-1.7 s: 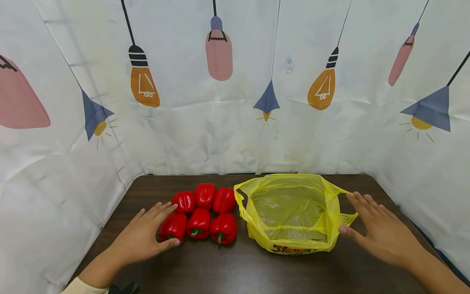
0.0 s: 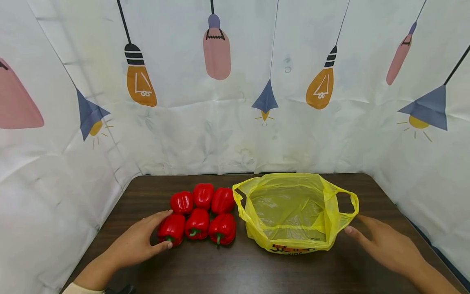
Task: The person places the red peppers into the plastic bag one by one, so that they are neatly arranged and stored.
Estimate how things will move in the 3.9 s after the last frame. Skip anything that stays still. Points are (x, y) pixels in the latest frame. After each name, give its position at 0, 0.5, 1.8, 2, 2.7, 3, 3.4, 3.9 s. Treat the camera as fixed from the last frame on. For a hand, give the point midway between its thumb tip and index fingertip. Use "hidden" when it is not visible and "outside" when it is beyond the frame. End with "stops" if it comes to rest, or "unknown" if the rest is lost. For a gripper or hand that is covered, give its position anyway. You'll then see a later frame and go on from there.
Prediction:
right hand: (349, 224) (345, 217) (330, 220) (333, 219) stops

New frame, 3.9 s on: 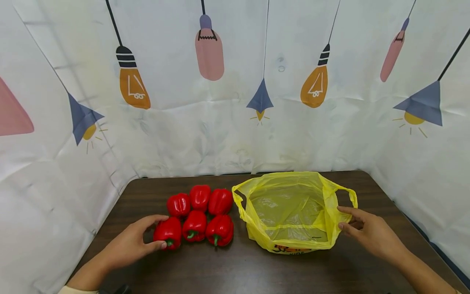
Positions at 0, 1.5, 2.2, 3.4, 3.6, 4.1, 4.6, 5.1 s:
red bell pepper: (168, 233) (181, 215) (199, 211) (225, 207) (231, 207) (240, 208) (252, 210) (264, 211)
left hand: (158, 234) (171, 216) (188, 213) (217, 209) (221, 208) (231, 209) (244, 211) (255, 214)

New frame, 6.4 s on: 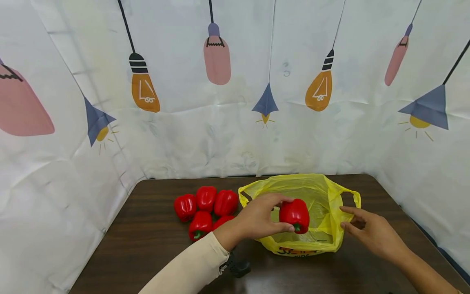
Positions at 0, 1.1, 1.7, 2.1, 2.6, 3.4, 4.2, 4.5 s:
red bell pepper: (295, 216) (312, 219) (316, 221) (317, 223) (320, 226) (323, 231) stops
left hand: (289, 217) (307, 220) (311, 222) (313, 225) (316, 228) (320, 234) (318, 234) (315, 227)

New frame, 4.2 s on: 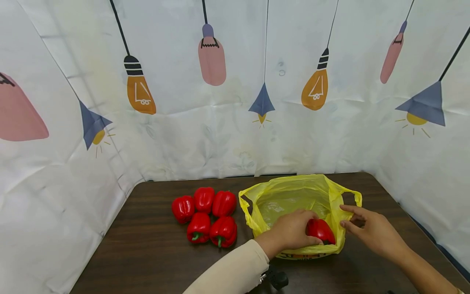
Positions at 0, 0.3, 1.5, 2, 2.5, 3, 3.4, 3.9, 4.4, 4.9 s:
left hand: (316, 234) (313, 226) (260, 211) (235, 209) (218, 207) (199, 202) (186, 200) (175, 204) (174, 207) (175, 210)

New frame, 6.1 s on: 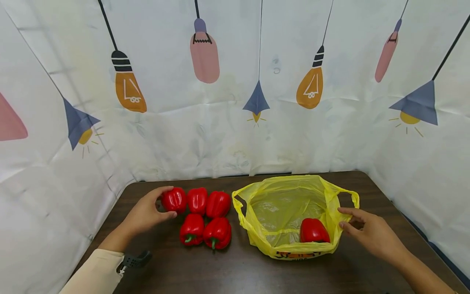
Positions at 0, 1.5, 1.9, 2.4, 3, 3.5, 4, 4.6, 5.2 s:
red bell pepper: (174, 201) (201, 190) (208, 189) (221, 190) (238, 191) (250, 193) (260, 193) (269, 194) (279, 197)
left hand: (165, 203) (194, 192) (202, 191) (214, 191) (232, 193) (244, 195) (254, 195) (263, 196) (273, 199)

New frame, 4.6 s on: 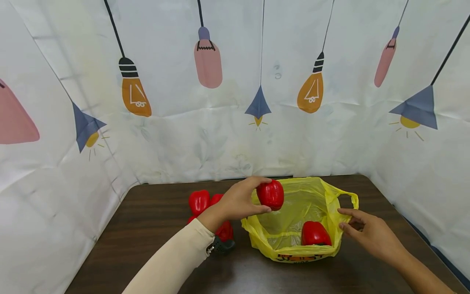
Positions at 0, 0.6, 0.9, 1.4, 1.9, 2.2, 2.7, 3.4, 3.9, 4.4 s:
red bell pepper: (270, 195) (280, 198) (284, 199) (288, 201) (291, 202) (294, 202) (301, 202) (309, 204) (311, 206) (312, 207)
left hand: (265, 198) (274, 201) (279, 202) (284, 203) (287, 204) (290, 203) (298, 204) (304, 206) stops

